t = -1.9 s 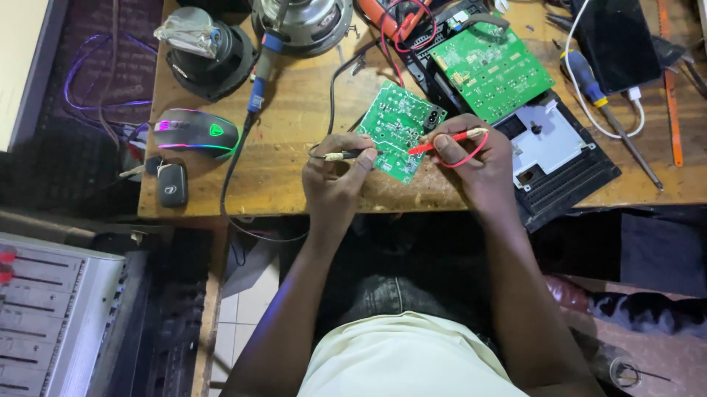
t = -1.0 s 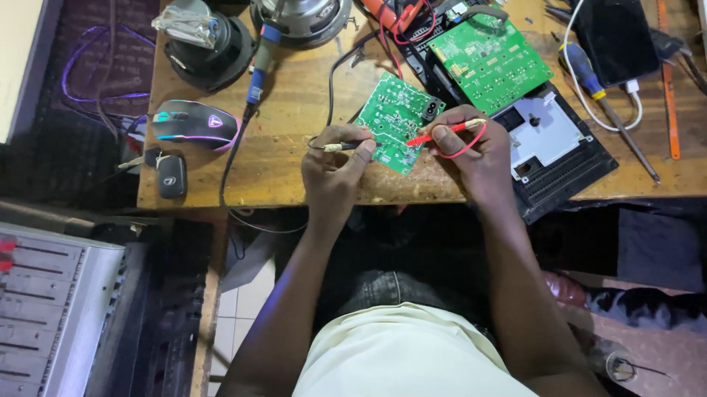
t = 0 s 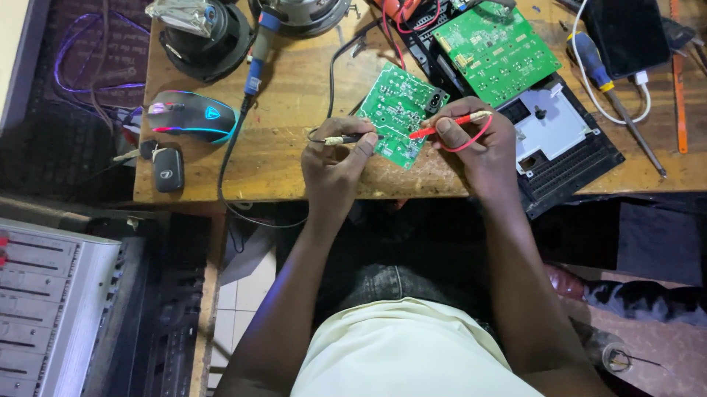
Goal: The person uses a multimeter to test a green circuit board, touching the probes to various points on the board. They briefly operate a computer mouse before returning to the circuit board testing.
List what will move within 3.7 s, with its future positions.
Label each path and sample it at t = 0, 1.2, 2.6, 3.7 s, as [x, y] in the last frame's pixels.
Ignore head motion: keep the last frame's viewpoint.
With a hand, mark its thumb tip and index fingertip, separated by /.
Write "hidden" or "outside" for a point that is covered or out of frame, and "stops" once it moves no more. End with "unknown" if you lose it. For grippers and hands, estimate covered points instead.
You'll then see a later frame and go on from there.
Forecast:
red multimeter probe: [447, 125] [448, 124] [446, 125] [459, 110]
black multimeter probe: [348, 139] [348, 138] [347, 138] [299, 114]
left hand: [377, 133]/[373, 130] [377, 133]/[373, 129] [377, 134]/[371, 130] [315, 106]/[309, 88]
right hand: [438, 114]/[435, 117] [438, 116]/[435, 118] [436, 112]/[432, 117] [460, 110]/[449, 85]

